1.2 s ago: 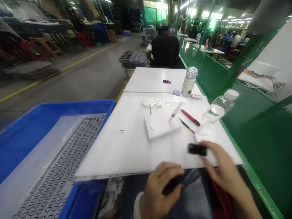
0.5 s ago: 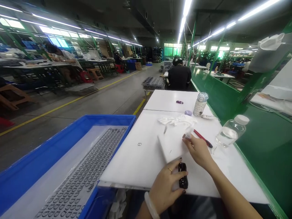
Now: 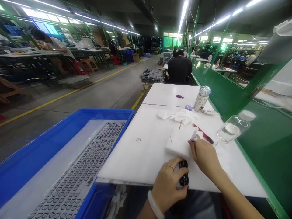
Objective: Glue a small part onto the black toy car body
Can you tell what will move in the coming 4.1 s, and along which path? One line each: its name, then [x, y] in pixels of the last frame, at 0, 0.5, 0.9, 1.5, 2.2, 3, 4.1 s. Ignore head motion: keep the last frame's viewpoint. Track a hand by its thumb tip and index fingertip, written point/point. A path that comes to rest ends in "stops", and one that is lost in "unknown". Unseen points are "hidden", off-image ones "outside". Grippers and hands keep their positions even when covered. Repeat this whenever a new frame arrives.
black toy car body: [184, 173] [184, 176] [185, 179] stops
clear glue syringe: [194, 136] [191, 143] [193, 141] [202, 139] [232, 194] [215, 174] [215, 185]
left hand: [183, 187]/[189, 173] [184, 191]/[189, 176] [187, 191]/[189, 172] [188, 193]/[189, 172] [190, 189]/[187, 171] stops
right hand: [191, 140]/[192, 145] [185, 145]/[182, 146] [186, 148]/[182, 150] [191, 143]/[186, 143] [215, 186]/[211, 196] [242, 174]/[214, 187] [242, 196]/[211, 196]

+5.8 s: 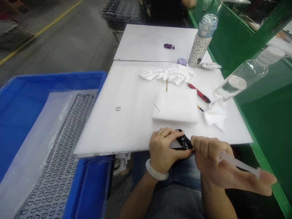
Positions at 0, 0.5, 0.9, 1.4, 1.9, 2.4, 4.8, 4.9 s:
black toy car body: [184, 141] [181, 144] [178, 138] [174, 130] stops
clear glue syringe: [227, 158] [198, 107] [193, 97] stops
small white wiping cloth: [215, 119] [215, 119] [215, 119] [240, 114] [256, 118] outside hidden hidden
small window trim part: hidden hidden hidden hidden hidden hidden [5, 148] [77, 150]
left hand: [190, 148]/[184, 135] [187, 153]/[182, 137] [182, 144]/[181, 132] [177, 138]/[179, 129] [177, 138]/[178, 128] [177, 137]/[177, 126] [16, 150]/[6, 149] [67, 151]/[63, 148]
right hand: [284, 195]/[218, 166] [214, 101]/[191, 102] [230, 106]/[229, 109] [236, 100]/[236, 111] [267, 102]/[268, 111] outside unknown

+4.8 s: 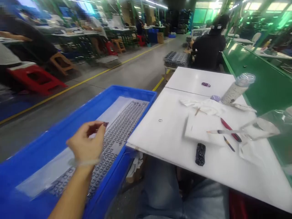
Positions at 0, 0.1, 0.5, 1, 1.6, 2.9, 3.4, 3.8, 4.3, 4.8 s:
small white wiping cloth: hidden hidden [214, 170] [219, 166] [216, 164] [208, 159] hidden hidden hidden [219, 162]
small window trim part: [106, 124] [139, 140] [209, 166] [199, 157] [198, 159] [200, 152] [199, 153] [199, 153] [199, 153] hidden
left hand: [109, 127]/[106, 125] [135, 138]/[134, 136] [207, 165]/[205, 165] [202, 157]/[202, 156] [204, 158]/[201, 156] [200, 159]/[202, 150] [198, 158]/[202, 150] [197, 158]/[201, 148] [196, 157]/[201, 146] [196, 161]/[200, 146]

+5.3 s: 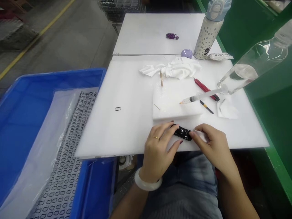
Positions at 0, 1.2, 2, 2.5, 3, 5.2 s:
black toy car body: [182, 133] [183, 134] [182, 136] [190, 134] [204, 135] outside
small white wiping cloth: [201, 135] [207, 137] [188, 134] [220, 120] stops
left hand: [178, 138]/[179, 127] [180, 134]/[179, 129] [177, 134]/[180, 128] [178, 130]/[180, 126] [179, 130]/[180, 127] [178, 138]/[180, 134]
right hand: [192, 132]/[194, 135] [197, 134]/[197, 135] [190, 135]/[186, 133] [202, 130]/[203, 126] [192, 133]/[188, 132] [223, 143]/[221, 146]

